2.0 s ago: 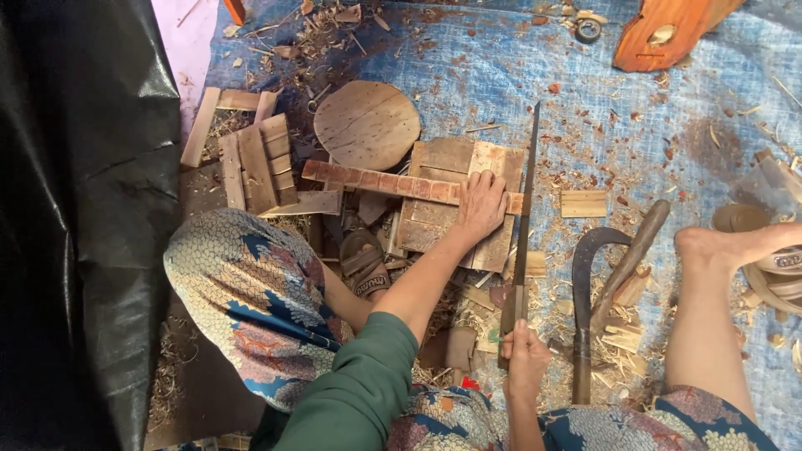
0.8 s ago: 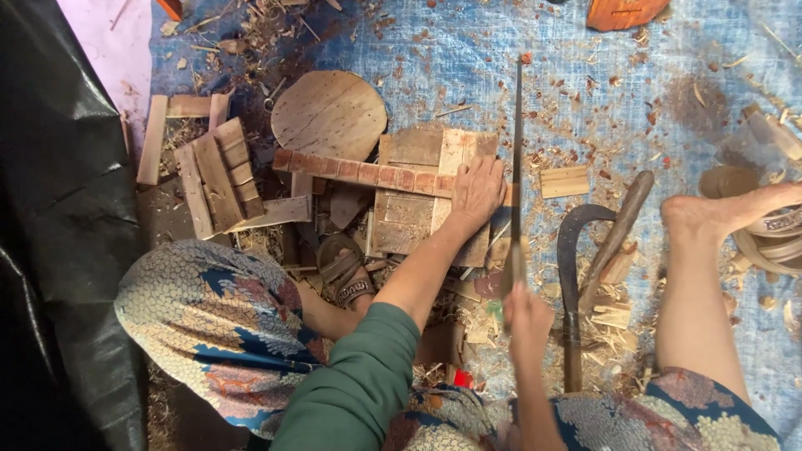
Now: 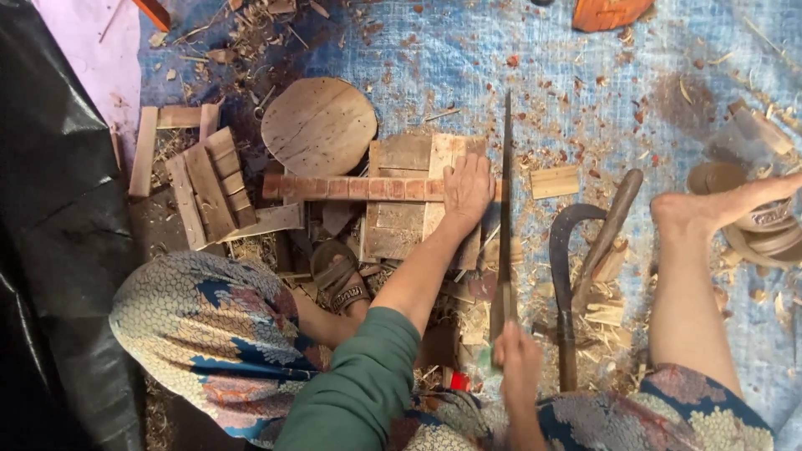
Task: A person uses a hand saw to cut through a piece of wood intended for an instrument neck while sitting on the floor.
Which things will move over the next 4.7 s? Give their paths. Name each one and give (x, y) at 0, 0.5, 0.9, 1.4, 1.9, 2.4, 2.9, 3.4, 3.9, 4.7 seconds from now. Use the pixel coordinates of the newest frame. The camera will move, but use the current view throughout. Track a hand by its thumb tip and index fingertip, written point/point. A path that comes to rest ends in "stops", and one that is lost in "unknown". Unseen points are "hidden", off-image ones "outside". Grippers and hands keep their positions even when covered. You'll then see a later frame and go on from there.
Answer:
hand saw with wooden handle: (505, 231) (505, 200) (504, 211) (507, 189) (504, 226) (503, 227) (503, 197) (506, 171) (504, 179) (507, 169)
right hand: (511, 325)/(501, 352) (510, 284)/(505, 312) (505, 300)/(500, 329) (509, 268)/(500, 293) (505, 318)/(495, 334) (505, 330)/(492, 333) (500, 282)/(489, 297) (511, 257)/(491, 281) (505, 269)/(489, 296) (508, 262)/(498, 282)

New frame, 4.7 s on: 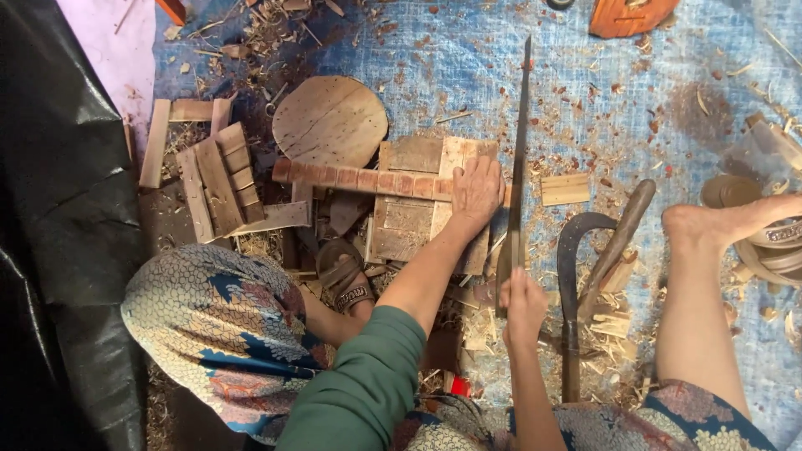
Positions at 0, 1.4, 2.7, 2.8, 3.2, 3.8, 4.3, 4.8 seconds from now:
hand saw with wooden handle: (518, 178) (511, 241) (517, 201) (517, 198) (515, 186) (510, 232) (511, 235) (516, 182)
right hand: (515, 271)/(505, 291) (507, 338)/(496, 356) (518, 279)/(506, 302) (519, 278)/(505, 303) (515, 269)/(505, 290) (510, 329)/(499, 355) (508, 333)/(496, 349) (518, 275)/(499, 306)

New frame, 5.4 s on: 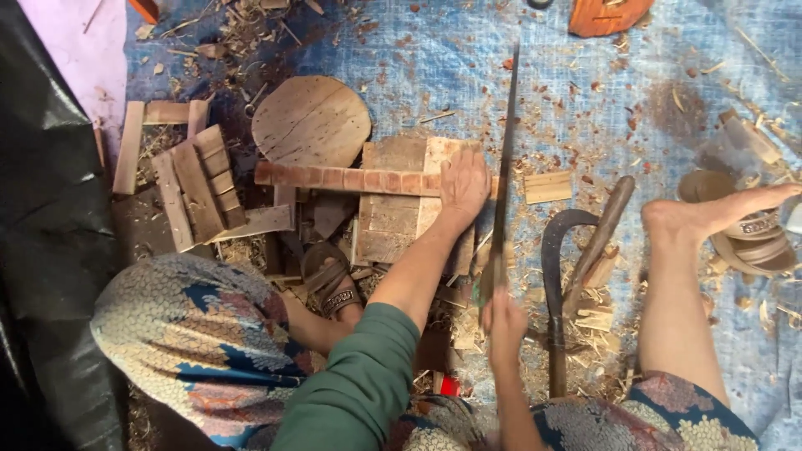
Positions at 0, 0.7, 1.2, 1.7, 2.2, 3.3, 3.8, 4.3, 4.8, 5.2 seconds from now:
hand saw with wooden handle: (503, 190) (501, 237) (506, 231) (505, 233) (502, 232) (498, 240) (500, 244) (501, 222) (505, 188) (502, 196)
left hand: (484, 165)/(479, 152) (483, 164)/(477, 162) (485, 166)/(477, 170) (483, 166)/(477, 171) (483, 167)/(477, 173) stops
right hand: (499, 291)/(486, 314) (503, 342)/(495, 348) (513, 339)/(503, 333) (519, 333)/(504, 336) (510, 336)/(497, 339) (499, 337)/(488, 357) (504, 338)/(495, 358) (506, 314)/(496, 338) (509, 274)/(492, 304) (505, 282)/(492, 306)

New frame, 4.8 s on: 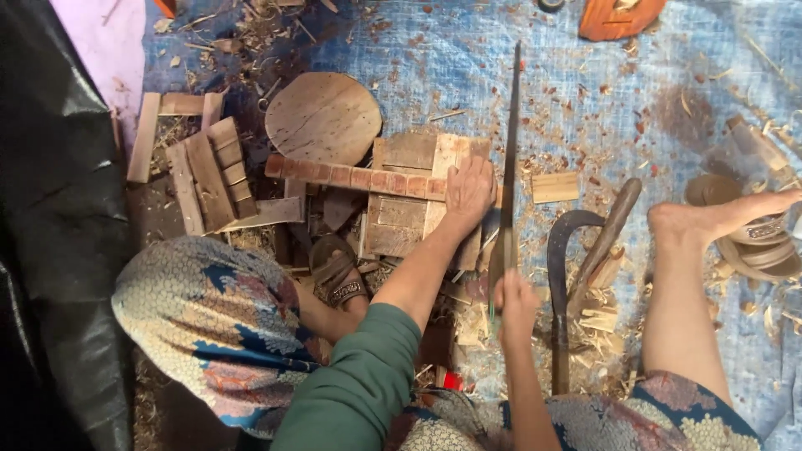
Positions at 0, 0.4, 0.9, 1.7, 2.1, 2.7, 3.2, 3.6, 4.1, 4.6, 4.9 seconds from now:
hand saw with wooden handle: (509, 185) (506, 193) (505, 178) (503, 198) (499, 229) (502, 221) (500, 219) (498, 227) (502, 199) (504, 181) (498, 228)
left hand: (491, 175)/(486, 176) (488, 174)/(484, 175) (486, 170)/(480, 173) (486, 170)/(480, 169) (479, 163)/(477, 169) (486, 159)/(483, 151) (486, 166)/(479, 169) (482, 166)/(475, 167) (480, 169)/(479, 170) (485, 166)/(480, 169) (482, 161)/(477, 161)
right hand: (513, 270)/(496, 299) (508, 278)/(496, 302) (503, 265)/(493, 285) (506, 283)/(495, 301) (503, 321)/(493, 341) (505, 319)/(495, 342) (511, 313)/(492, 347) (504, 319)/(489, 356) (505, 288)/(496, 311) (502, 271)/(494, 294) (503, 327)/(493, 348)

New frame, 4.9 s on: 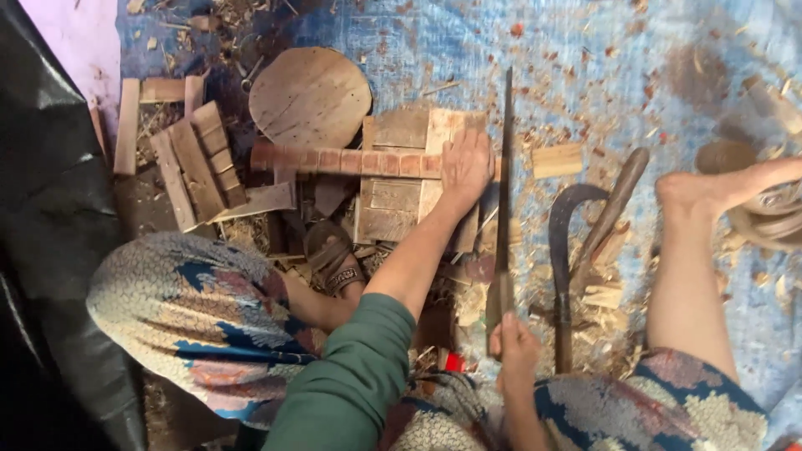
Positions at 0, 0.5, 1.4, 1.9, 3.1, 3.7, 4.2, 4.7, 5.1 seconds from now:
hand saw with wooden handle: (504, 215) (506, 193) (507, 206) (506, 208) (510, 218) stops
long reddish notched wooden strip: (376, 163) (376, 164) (380, 180) (378, 165) (386, 158) (386, 160) (387, 162) (387, 163) (381, 160)
left hand: (487, 144)/(482, 145) (488, 144)/(482, 146) (484, 145)/(481, 140) (489, 137)/(482, 137) (451, 174)/(445, 145) (450, 175)/(446, 148) (450, 177)/(447, 150) (455, 178)/(446, 151) (490, 153)/(482, 150)
right hand: (507, 317)/(497, 339) (514, 286)/(497, 322) (515, 305)/(500, 332) (501, 319)/(498, 334) stops

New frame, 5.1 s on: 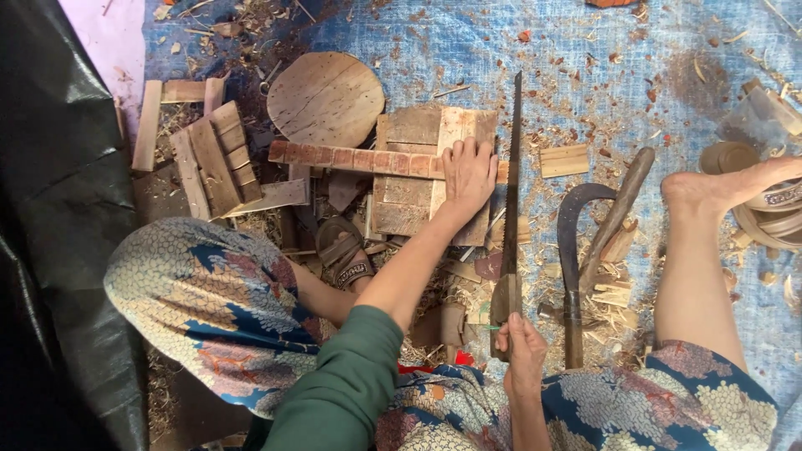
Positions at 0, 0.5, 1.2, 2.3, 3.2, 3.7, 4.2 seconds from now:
hand saw with wooden handle: (511, 218) (510, 208) (508, 191) (511, 209) (508, 200) stops
right hand: (512, 318)/(502, 336) (509, 310)/(499, 330) (506, 285)/(499, 312) (518, 302)/(507, 322) (510, 303)/(500, 323) stops

